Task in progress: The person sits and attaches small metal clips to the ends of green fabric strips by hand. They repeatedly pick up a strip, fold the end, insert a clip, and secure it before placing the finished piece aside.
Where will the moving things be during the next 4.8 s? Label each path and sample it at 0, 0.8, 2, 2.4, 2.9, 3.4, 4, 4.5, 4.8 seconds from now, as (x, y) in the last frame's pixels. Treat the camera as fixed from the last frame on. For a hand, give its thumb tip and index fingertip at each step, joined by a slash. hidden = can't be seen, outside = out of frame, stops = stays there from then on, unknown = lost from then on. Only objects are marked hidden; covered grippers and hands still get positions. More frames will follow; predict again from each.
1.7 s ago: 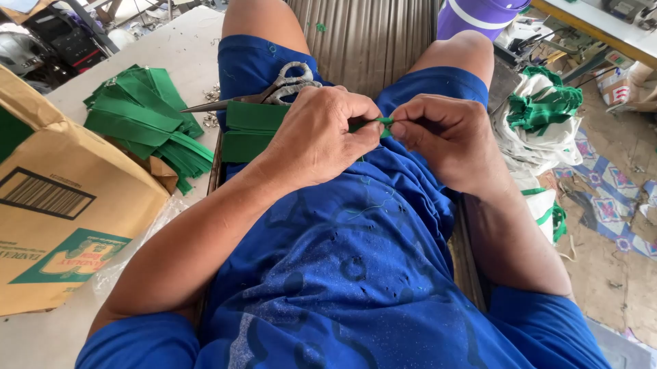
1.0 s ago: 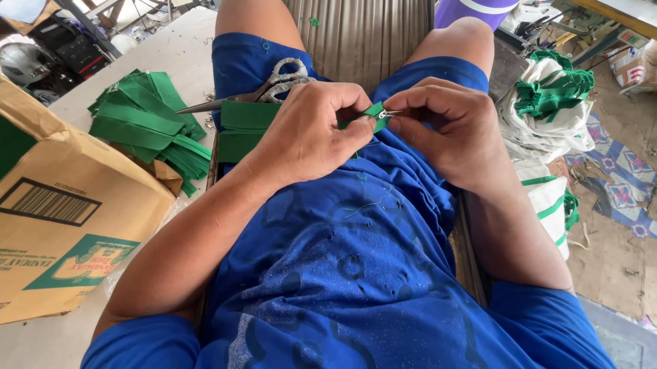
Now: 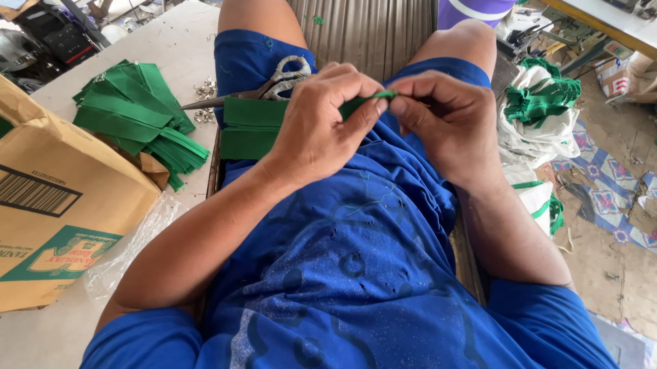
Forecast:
green fabric zipper strip: (263, 128) (237, 120) (255, 125) (226, 117) (246, 120) (284, 129) (251, 124) (217, 115) (233, 118)
small metal zipper slider: (394, 95) (373, 104) (383, 122) (360, 107) (377, 113) (410, 112) (384, 97) (358, 102) (368, 98)
left hand: (389, 99)/(383, 106) (357, 104)/(363, 104) (377, 118)/(374, 125) (354, 102)/(356, 102) (371, 103)/(373, 107) (411, 104)/(409, 110) (375, 102)/(379, 100) (349, 100)/(354, 101) (362, 99)/(363, 93)
right hand: (390, 100)/(388, 95) (376, 97)/(377, 104) (390, 117)/(388, 124) (359, 116)/(360, 103) (382, 104)/(378, 105) (419, 100)/(411, 104) (385, 100)/(388, 85) (359, 97)/(366, 87) (356, 114)/(370, 83)

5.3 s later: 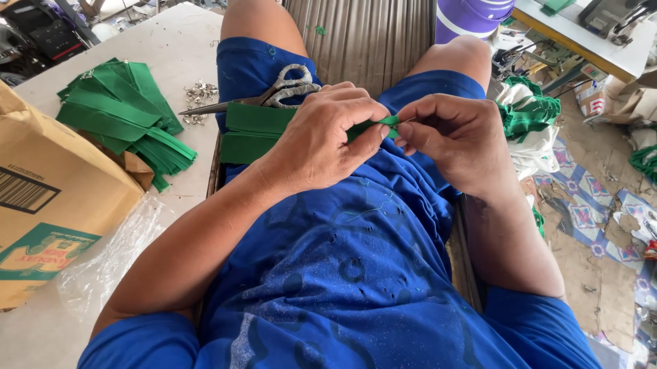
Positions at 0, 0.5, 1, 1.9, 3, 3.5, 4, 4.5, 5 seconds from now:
green fabric zipper strip: (265, 133) (251, 129) (211, 118) (267, 130) (207, 112) (227, 121) (265, 131) (236, 125) (204, 115)
small metal zipper slider: (397, 126) (380, 119) (349, 107) (390, 112) (338, 107) (359, 111) (388, 127) (360, 130) (340, 118)
left hand: (386, 126)/(381, 131) (369, 120)/(373, 124) (333, 109)/(332, 121) (390, 105)/(384, 122) (336, 98)/(339, 101) (358, 101)/(360, 103) (380, 117)/(383, 121) (351, 119)/(352, 129) (331, 113)/(338, 119)
right hand: (398, 126)/(397, 126) (387, 114)/(385, 117) (349, 107)/(352, 106) (395, 109)/(395, 112) (342, 104)/(352, 99) (373, 104)/(377, 97) (399, 121)/(396, 126) (376, 116)/(374, 126) (351, 106)/(351, 119)

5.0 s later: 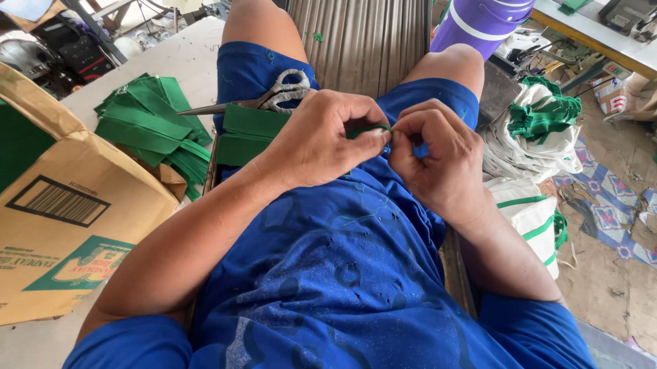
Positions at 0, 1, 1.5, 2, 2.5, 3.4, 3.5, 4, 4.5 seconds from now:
green fabric zipper strip: (260, 136) (328, 149) (283, 137) (274, 122) (310, 141) (277, 147) (262, 143) (259, 139) (304, 154)
small metal zipper slider: (390, 136) (442, 156) (389, 142) (402, 147) (414, 152) (394, 147) (385, 137) (375, 138) (412, 148)
left hand: (383, 132)/(389, 137) (434, 156)/(432, 162) (385, 136)/(377, 140) (357, 138)/(337, 140) (406, 156)/(403, 153) (385, 157)/(388, 132) (383, 156)/(364, 134) (369, 138)/(347, 156) (399, 150)/(385, 167)
right hand: (400, 124)/(400, 137) (445, 152)/(446, 155) (400, 125)/(413, 144) (385, 130)/(394, 145) (447, 147)/(416, 139) (410, 140)/(411, 148) (407, 129)/(407, 137) (387, 134)/(394, 144) (420, 145)/(425, 158)

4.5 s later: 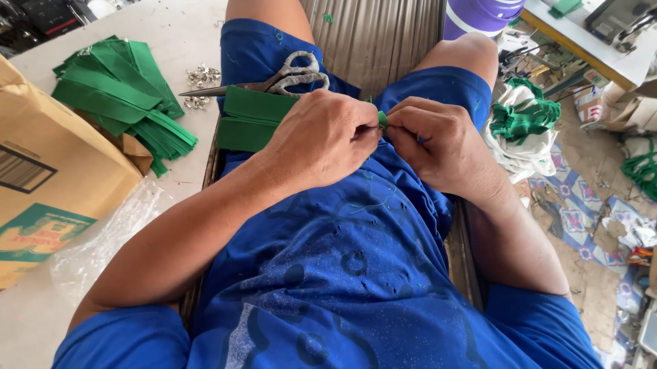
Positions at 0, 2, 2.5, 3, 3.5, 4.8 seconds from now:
green fabric zipper strip: (262, 121) (329, 103) (159, 78) (115, 68) stops
small metal zipper slider: (381, 127) hidden hidden hidden hidden (75, 46)
scissors with wrapped handles: (262, 87) (262, 87) (262, 87) (273, 52) (291, 49) (295, 90)
left hand: (368, 128)/(353, 146) (193, 82)/(207, 86) unknown
right hand: (389, 123)/(393, 138) (551, 126)/(523, 126) (214, 122)/(236, 122) (301, 40)/(303, 43) (308, 29)/(310, 35) (330, 40)/(334, 45)

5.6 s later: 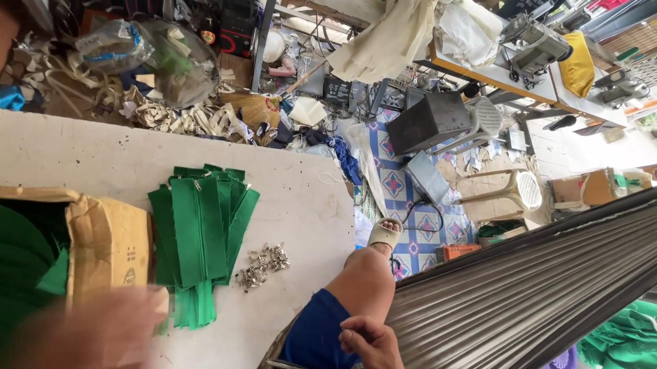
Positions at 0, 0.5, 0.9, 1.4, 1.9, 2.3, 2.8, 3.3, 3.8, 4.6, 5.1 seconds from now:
green fabric zipper strip: hidden hidden hidden (268, 324) outside outside outside outside outside outside outside
right hand: (343, 330)/(340, 326) (338, 324)/(335, 319) (361, 349)/(356, 337) outside/(409, 360) outside outside outside outside outside outside outside

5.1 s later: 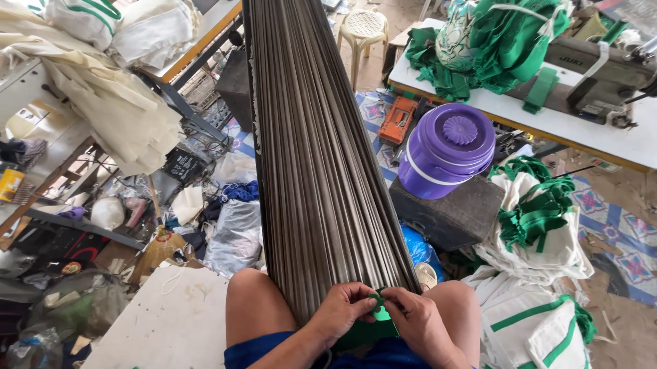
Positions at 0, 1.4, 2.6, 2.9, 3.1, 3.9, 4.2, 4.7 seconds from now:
green fabric zipper strip: (372, 326) (372, 329) (366, 322) (375, 326) (368, 329) (355, 329) (374, 330) (371, 333)
small metal zipper slider: hidden (388, 302) (374, 307) (388, 304) (381, 305) (362, 305) (384, 307) (375, 306)
left hand: (378, 301)/(379, 301) (376, 312)/(379, 306) (367, 317)/(370, 313) (375, 314)/(378, 312) (370, 314)/(372, 312) (354, 311)/(358, 311) (376, 311)/(379, 312) (369, 309)/(373, 308)
right hand: (385, 304)/(384, 291) (391, 302)/(392, 295) (373, 307)/(379, 306) (388, 306)/(393, 305) (383, 306)/(388, 305) (364, 307)/(368, 305) (385, 305)/(389, 305) (376, 309)/(379, 304)

